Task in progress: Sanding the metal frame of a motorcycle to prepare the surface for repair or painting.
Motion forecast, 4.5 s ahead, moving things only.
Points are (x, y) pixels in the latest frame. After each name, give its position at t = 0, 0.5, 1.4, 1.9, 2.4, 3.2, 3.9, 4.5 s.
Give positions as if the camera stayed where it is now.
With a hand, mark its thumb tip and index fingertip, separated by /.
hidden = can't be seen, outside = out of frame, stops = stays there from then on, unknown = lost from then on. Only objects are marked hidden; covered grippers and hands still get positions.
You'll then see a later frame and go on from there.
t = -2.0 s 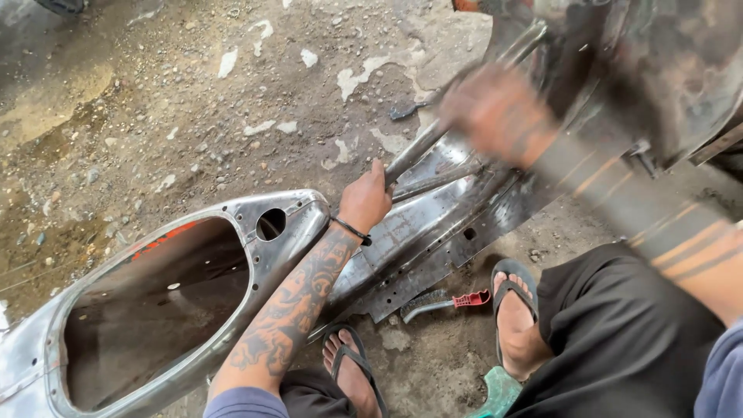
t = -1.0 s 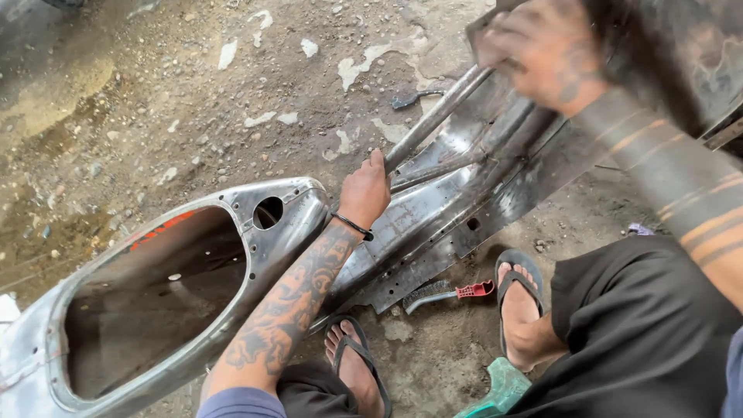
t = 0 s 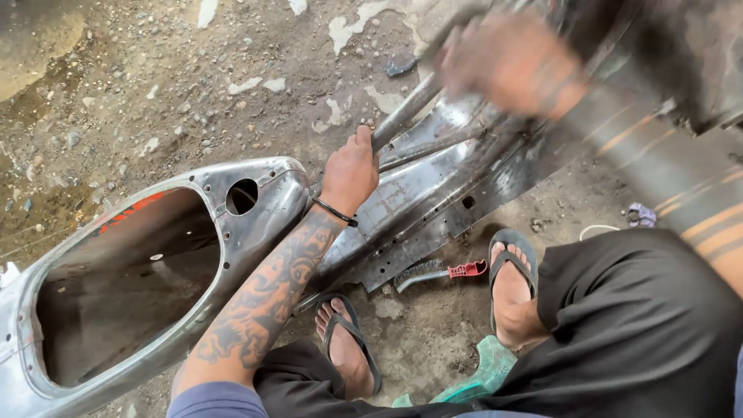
folded dark sandpaper sheet: (448, 39) (527, 115) (461, 182) (473, 165) (474, 163) (469, 159) (478, 159) (469, 146)
left hand: (379, 154)/(367, 139) (411, 223)/(399, 176) (461, 162)/(455, 165) (468, 194)/(461, 153) (475, 185)/(465, 145) (477, 172)/(465, 139) (487, 171)/(471, 141) (478, 162)/(465, 131)
right hand: (472, 64)/(476, 82) (540, 126)/(531, 117) (460, 175)/(477, 172) (475, 165)/(485, 161) (470, 161)/(480, 157) (478, 243)/(484, 234) stops

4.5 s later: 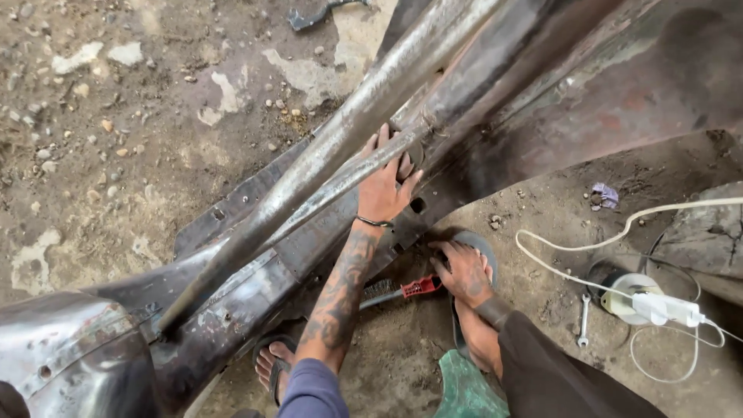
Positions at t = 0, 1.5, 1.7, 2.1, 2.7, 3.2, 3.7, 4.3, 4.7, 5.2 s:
folded dark sandpaper sheet: (409, 156) (403, 165) (407, 163) (411, 162) (415, 177) (410, 167) (410, 155) (413, 175) (410, 169) (410, 181)
left hand: (422, 176)/(401, 136) (412, 179)/(396, 141) (417, 179)/(403, 147) (418, 180)/(406, 141) (422, 195)/(410, 156) (413, 184)/(403, 153) (415, 173)/(406, 152) (420, 188)/(406, 152) (419, 185)/(407, 155) (417, 196)/(401, 150)
right hand: (430, 260)/(433, 247) (431, 259)/(433, 246) (430, 259)/(434, 247) (430, 258)/(434, 245) (429, 259)/(433, 246) (429, 259)/(434, 248) (430, 258)/(432, 246) (428, 259)/(434, 247) (429, 259)/(432, 247) (429, 193)/(433, 186)

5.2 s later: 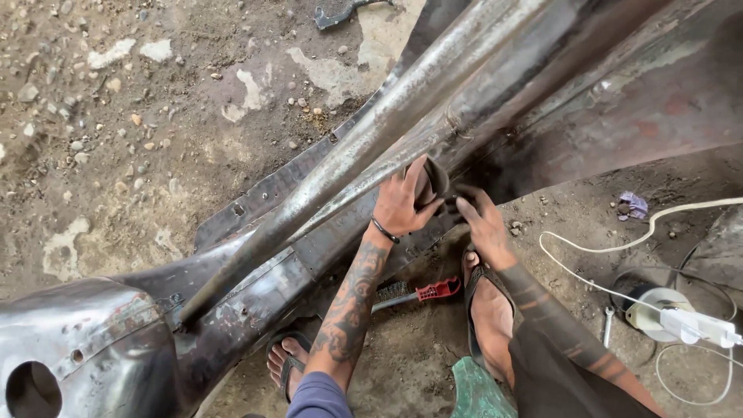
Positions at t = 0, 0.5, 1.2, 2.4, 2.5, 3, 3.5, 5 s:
folded dark sandpaper sheet: (431, 183) (417, 200) (413, 204) (408, 204) (408, 203) (395, 199) (400, 202) (432, 161)
left hand: (438, 199)/(424, 151) (432, 223)/(421, 175) (430, 231)/(411, 190) (421, 218)/(405, 184) (414, 215)/(404, 187) (392, 226)/(366, 192) (389, 212)/(387, 198) (440, 188)/(425, 151)
right hand: (451, 196)/(454, 188) (429, 201)/(424, 191) (437, 197)/(433, 189) (412, 197)/(411, 179) (408, 208)/(411, 178) (403, 202)/(409, 174) (407, 199)/(412, 170) (462, 267)/(474, 236)

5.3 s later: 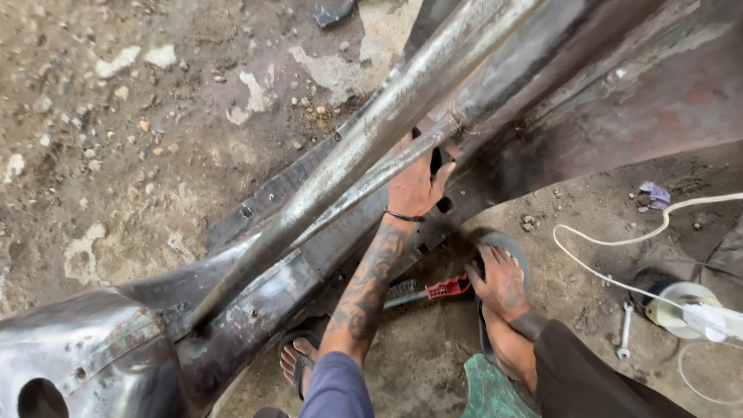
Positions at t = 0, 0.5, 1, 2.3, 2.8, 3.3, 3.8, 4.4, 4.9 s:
folded dark sandpaper sheet: (437, 147) (450, 168) (439, 155) (441, 169) (426, 159) (431, 165) (440, 172) (439, 163) (438, 163)
left hand: (457, 169)/(433, 128) (464, 183)/(444, 146) (457, 160)/(432, 130) (444, 184)/(432, 152) (432, 160)/(423, 162) (441, 178)/(424, 146) (444, 185)/(429, 143) (448, 181)/(429, 150) (436, 183)/(424, 151)

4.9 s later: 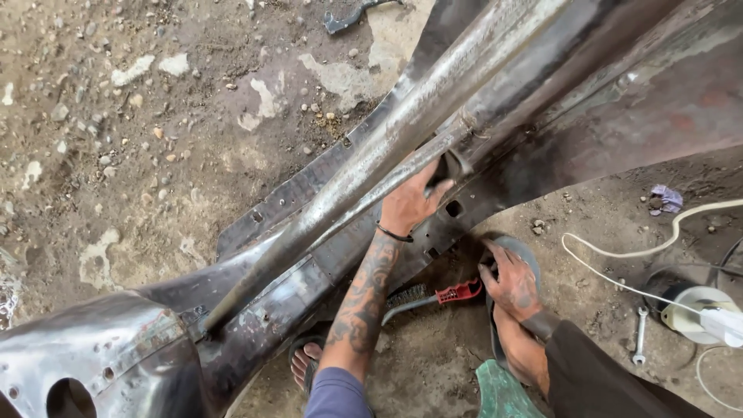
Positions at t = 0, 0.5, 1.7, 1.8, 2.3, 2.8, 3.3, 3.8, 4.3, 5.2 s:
left hand: (446, 188)/(433, 157) (444, 190)/(432, 164) (450, 192)/(441, 158) (448, 179)/(435, 148) (450, 170)/(437, 139) (457, 187)/(451, 157) (456, 175)/(444, 154) (456, 177)/(444, 153) (449, 190)/(439, 157) (450, 169)/(436, 156)

